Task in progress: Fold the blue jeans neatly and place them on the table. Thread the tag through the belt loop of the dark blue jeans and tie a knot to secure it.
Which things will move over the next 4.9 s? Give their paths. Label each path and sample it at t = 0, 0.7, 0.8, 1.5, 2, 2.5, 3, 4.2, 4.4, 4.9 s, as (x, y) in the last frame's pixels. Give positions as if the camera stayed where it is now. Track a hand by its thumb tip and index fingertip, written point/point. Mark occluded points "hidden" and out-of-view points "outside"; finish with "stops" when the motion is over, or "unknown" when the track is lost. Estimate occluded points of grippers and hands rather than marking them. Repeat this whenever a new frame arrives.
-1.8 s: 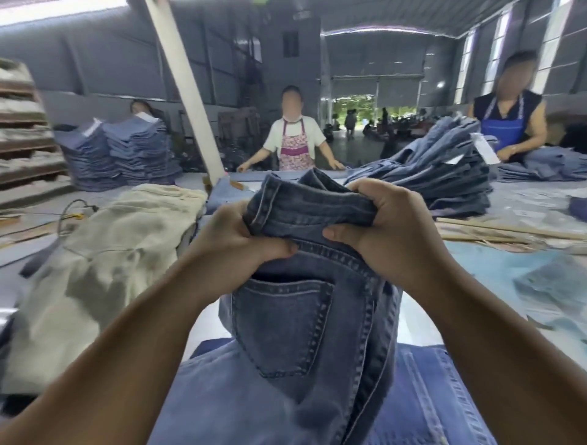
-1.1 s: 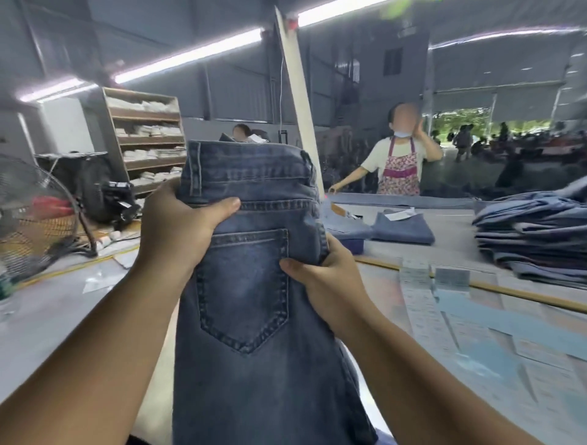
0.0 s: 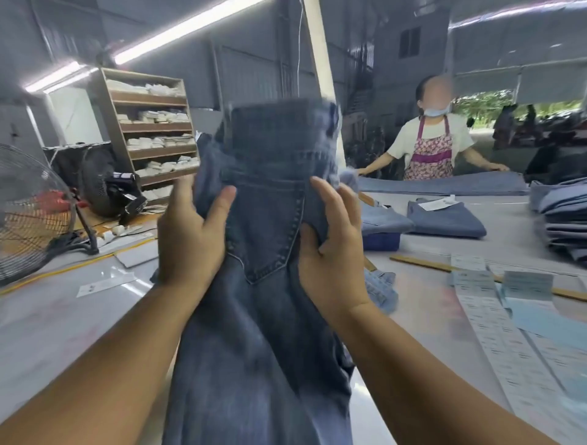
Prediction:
faded blue jeans: (266, 294) (275, 337) (276, 349) (251, 327) (240, 291) (262, 313) (266, 312) hidden hidden hidden
left hand: (226, 185)/(208, 187) (246, 284)/(210, 275) (250, 327)/(226, 314) (203, 272)/(181, 245) (277, 226)/(230, 204) (291, 240)/(290, 230) (295, 269)/(283, 237) unknown
right hand: (311, 230)/(310, 180) (316, 325)/(347, 316) (321, 359)/(339, 354) (304, 293)/(317, 292) (251, 208)/(245, 173) (303, 243)/(309, 237) (296, 277)/(292, 257) unknown

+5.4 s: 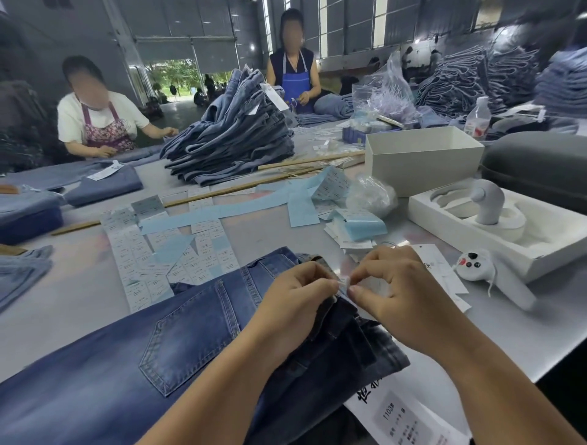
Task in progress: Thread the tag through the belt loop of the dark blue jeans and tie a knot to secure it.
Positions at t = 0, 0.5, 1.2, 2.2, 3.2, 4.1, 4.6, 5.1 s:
white paper hang tag with string: (398, 337) (365, 308) (407, 360) (361, 315) (349, 306) hidden hidden hidden
left hand: (340, 285)/(337, 290) (345, 278)/(346, 287) (354, 297)/(363, 294) (342, 277)/(347, 285) (343, 278)/(331, 290) (339, 263)/(336, 286) (337, 283)/(344, 292) (338, 283)/(343, 293)
right hand: (345, 289)/(344, 286) (351, 279)/(348, 288) (362, 302)/(364, 310) (348, 289)/(344, 286) (339, 291)/(340, 283) (338, 284)/(325, 287) (344, 282)/(332, 285) (340, 287)/(341, 290)

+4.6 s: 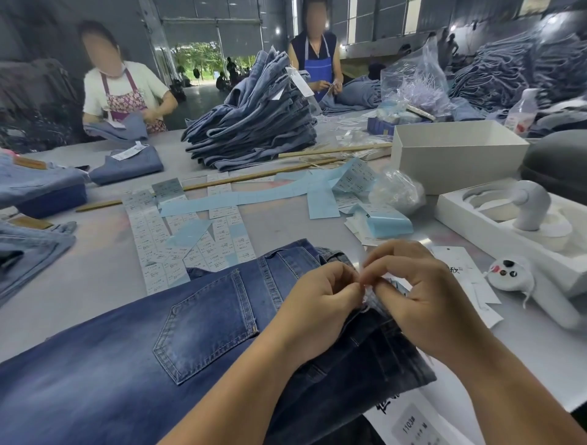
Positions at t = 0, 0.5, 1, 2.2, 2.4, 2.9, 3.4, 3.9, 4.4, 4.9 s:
left hand: (362, 283)/(369, 294) (363, 283)/(369, 295) (355, 281)/(361, 291) (352, 260)/(351, 275) (360, 269)/(358, 280) (386, 306)/(375, 290) (373, 285)/(370, 301) (386, 288)/(376, 302) (360, 268)/(353, 278) (325, 282)/(326, 290)
right hand: (370, 283)/(357, 286) (364, 288)/(366, 291) (358, 285)/(355, 286) (372, 292)/(363, 292) (376, 303)/(368, 304) (416, 270)/(405, 263) (410, 264)/(406, 256) (397, 263)/(396, 250) (389, 262)/(387, 253) (371, 271)/(360, 267)

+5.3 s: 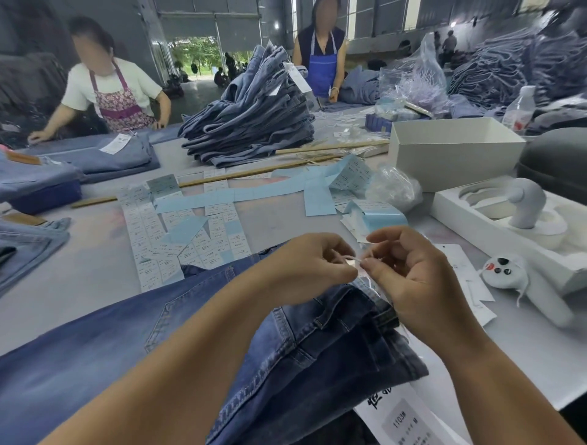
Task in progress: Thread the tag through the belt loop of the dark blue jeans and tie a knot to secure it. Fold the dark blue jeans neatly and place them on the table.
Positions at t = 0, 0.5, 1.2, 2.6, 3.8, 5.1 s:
dark blue jeans: (174, 344) (174, 344) (174, 344) (174, 344) (174, 344) (165, 304)
white paper hang tag with string: (402, 326) (389, 299) (425, 303) (451, 276) (430, 297) hidden
left hand: (356, 267)/(357, 262) (367, 246)/(367, 274) (378, 236)/(392, 256) (424, 235)/(418, 232) (398, 214)/(411, 211) (111, 150)/(63, 126)
right hand: (361, 260)/(365, 243) (380, 263)/(380, 228) (421, 268)/(421, 255) (453, 270)/(451, 258) (422, 286)/(421, 281) (203, 209)/(251, 155)

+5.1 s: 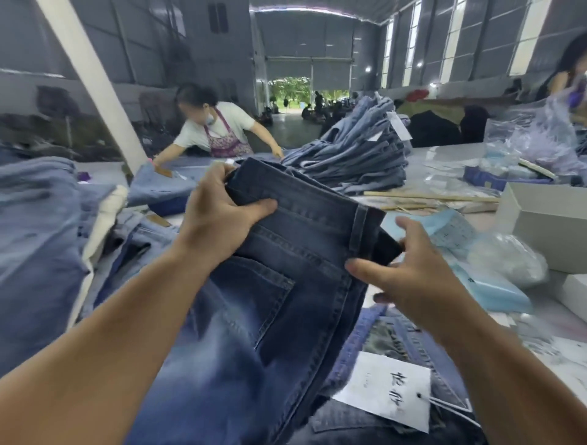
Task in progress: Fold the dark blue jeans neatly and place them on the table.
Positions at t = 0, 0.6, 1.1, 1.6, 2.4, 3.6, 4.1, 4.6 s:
dark blue jeans: (248, 321) (226, 297) (118, 267) (59, 236) (62, 296) (32, 304) (4, 304) (8, 313)
left hand: (280, 200)/(252, 177) (58, 215)/(113, 191) outside outside outside outside outside outside
right hand: (343, 262)/(385, 215) (184, 193)/(179, 144) outside outside (25, 233)/(69, 212) (43, 288)/(57, 253) (11, 266)/(31, 243) outside/(10, 258)

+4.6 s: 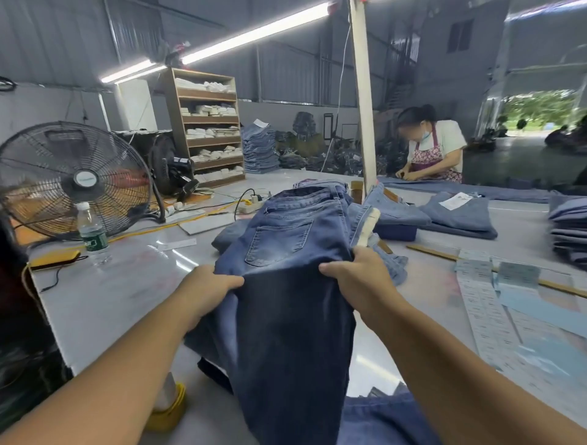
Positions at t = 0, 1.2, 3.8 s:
dark blue jeans: (289, 298) (376, 377) (390, 326)
indigo blue jeans: (385, 422) (385, 422) outside
left hand: (242, 281)/(234, 280) (337, 319)/(332, 259) outside
right hand: (320, 271)/(325, 268) (394, 176)/(419, 130) outside

